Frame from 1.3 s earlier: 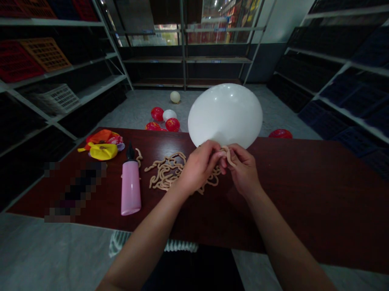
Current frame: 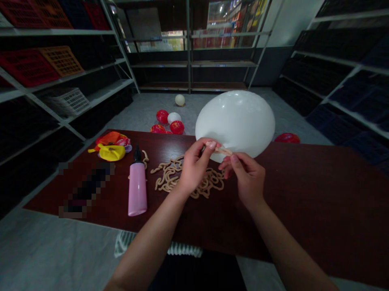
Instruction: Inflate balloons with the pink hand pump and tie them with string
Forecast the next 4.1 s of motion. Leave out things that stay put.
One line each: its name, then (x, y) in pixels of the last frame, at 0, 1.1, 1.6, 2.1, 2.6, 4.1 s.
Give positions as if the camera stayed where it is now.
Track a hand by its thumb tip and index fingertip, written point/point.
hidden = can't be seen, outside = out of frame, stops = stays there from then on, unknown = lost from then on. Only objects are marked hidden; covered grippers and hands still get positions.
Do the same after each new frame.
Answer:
white balloon: (235, 124) (234, 115) (220, 118) (203, 30) (190, 55) (188, 119)
short beige string: (224, 151) (204, 155) (216, 150) (186, 52) (206, 60) hidden
yellow balloon: (112, 152) (112, 152) (112, 152) (112, 152) (112, 152) (133, 141)
pink hand pump: (137, 185) (137, 185) (137, 185) (137, 185) (137, 185) (167, 158)
left hand: (214, 143)/(217, 146) (178, 133)/(184, 140) (197, 137)/(207, 141) (226, 85)/(224, 66) (183, 116)/(183, 110) (139, 141)/(136, 145)
right hand: (230, 156)/(224, 161) (217, 164)/(216, 174) (223, 160)/(218, 164) (227, 156)/(219, 161) (210, 169)/(207, 173) (186, 163)/(186, 148)

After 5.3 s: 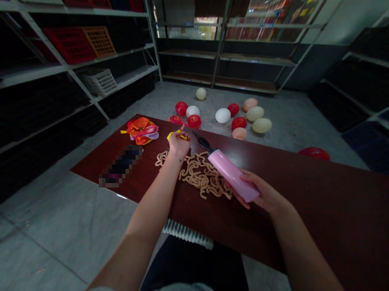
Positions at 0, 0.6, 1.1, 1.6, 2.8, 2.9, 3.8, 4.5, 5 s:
yellow balloon: (173, 134) (176, 135) (188, 136) (190, 134) (159, 136) (159, 120) (164, 129) (154, 127) (169, 131)
pink hand pump: (229, 171) (226, 174) (229, 171) (227, 172) (237, 165) (241, 165) (239, 163) (244, 164) (234, 165)
left hand: (180, 132)/(186, 124) (186, 126)/(188, 118) (201, 129)/(202, 122) (202, 127)/(211, 127) (177, 119)/(182, 135) (188, 118)/(192, 136) (186, 127)/(185, 136) (181, 123)/(185, 137) (194, 128)/(196, 144)
right hand: (238, 176)/(226, 174) (236, 177)/(224, 174) (239, 175)/(226, 171) (236, 177)/(224, 169) (239, 173)/(244, 163) (239, 172)/(245, 162) (241, 169)/(244, 160) (245, 169)/(252, 160) (234, 171)/(241, 163)

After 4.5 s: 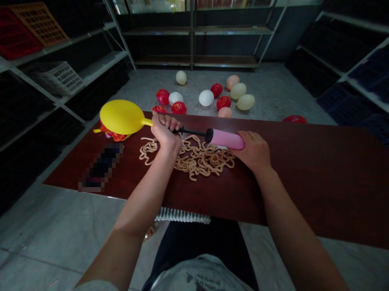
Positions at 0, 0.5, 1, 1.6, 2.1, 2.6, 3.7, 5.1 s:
yellow balloon: (122, 117) (142, 119) (128, 119) (110, 126) (124, 119) (140, 122) (120, 122) (109, 120)
pink hand pump: (226, 140) (214, 142) (223, 138) (232, 135) (221, 139) (213, 139) (225, 141) (230, 140)
left hand: (155, 109)/(162, 124) (171, 112)/(176, 129) (157, 112)/(159, 123) (139, 110)/(146, 121) (154, 110)/(160, 125) (167, 113)/(172, 126) (157, 109)/(167, 129) (151, 110)/(156, 126)
right hand: (230, 146)/(235, 136) (220, 150)/(225, 140) (227, 144)/(236, 133) (234, 140)/(242, 131) (224, 146)/(233, 136) (218, 145)/(227, 138) (229, 147)/(236, 137) (233, 145)/(241, 135)

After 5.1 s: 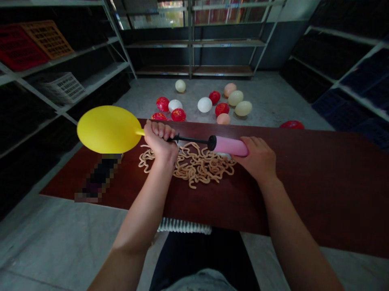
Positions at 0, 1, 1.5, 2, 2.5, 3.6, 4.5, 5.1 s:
yellow balloon: (109, 129) (123, 134) (101, 134) (134, 126) (127, 131) (126, 126) (106, 129) (104, 135)
pink hand pump: (229, 146) (223, 144) (230, 142) (213, 149) (221, 145) (217, 151) (227, 146) (224, 147)
left hand: (151, 118)/(155, 134) (156, 121)/(158, 133) (138, 115)/(147, 131) (173, 121)/(178, 138) (165, 120)/(170, 135) (165, 118)/(177, 137) (145, 116)/(153, 129) (131, 119)/(148, 135)
right hand: (232, 152)/(239, 141) (229, 150)/(236, 139) (233, 148)/(239, 137) (216, 158)/(224, 146) (225, 151)/(233, 140) (218, 159)/(228, 150) (228, 151)/(237, 141) (226, 153)/(235, 144)

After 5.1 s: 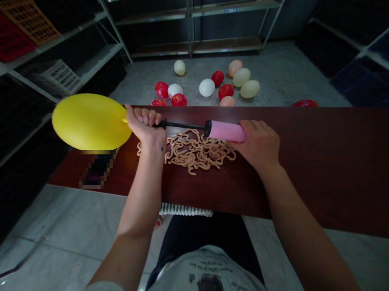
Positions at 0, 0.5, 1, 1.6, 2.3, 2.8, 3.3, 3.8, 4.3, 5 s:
yellow balloon: (92, 122) (126, 108) (110, 109) (95, 118) (110, 110) (91, 118) (87, 117) (115, 104) (101, 118) (86, 114)
pink hand pump: (226, 131) (211, 139) (214, 133) (236, 130) (214, 136) (228, 129) (230, 133) (214, 140) (225, 132) (230, 135)
left hand: (120, 103)/(141, 121) (161, 104)/(172, 125) (151, 103)/(158, 120) (142, 103)/(149, 123) (166, 104)/(173, 127) (141, 104)/(147, 121) (142, 103)/(151, 123) (168, 104)/(175, 129) (149, 105)/(155, 122) (143, 102)/(152, 124)
right hand: (228, 137)/(238, 127) (214, 149)/(225, 138) (215, 142)/(225, 129) (239, 135)/(246, 124) (217, 142)/(225, 133) (235, 133)/(240, 122) (231, 138)/(239, 130) (217, 145)/(225, 139) (229, 137)/(235, 127) (230, 139)/(239, 132)

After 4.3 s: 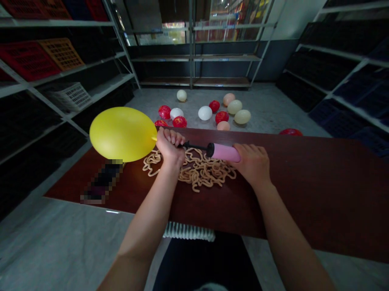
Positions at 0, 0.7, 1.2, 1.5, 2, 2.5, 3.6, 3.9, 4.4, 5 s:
yellow balloon: (123, 134) (114, 131) (140, 121) (126, 134) (102, 136) (115, 127) (117, 132) (106, 139) (129, 118) (121, 143)
pink hand pump: (225, 152) (230, 155) (217, 159) (216, 154) (232, 151) (227, 158) (224, 153) (233, 151) (219, 159) (220, 153)
left hand: (162, 126)/(166, 141) (159, 124)/(165, 142) (179, 125)/(185, 147) (170, 126)/(176, 144) (146, 123)/(153, 139) (164, 124)/(170, 143) (159, 126)/(165, 141) (147, 120)/(156, 140) (176, 124)/(182, 145) (164, 124)/(171, 142)
right hand: (228, 157)/(234, 148) (230, 159)/(238, 153) (218, 165)/(226, 159) (219, 160)/(226, 152) (235, 154)/(240, 146) (224, 163)/(233, 157) (228, 157)/(234, 149) (235, 154)/(241, 148) (220, 164)/(229, 159) (223, 158)/(229, 150)

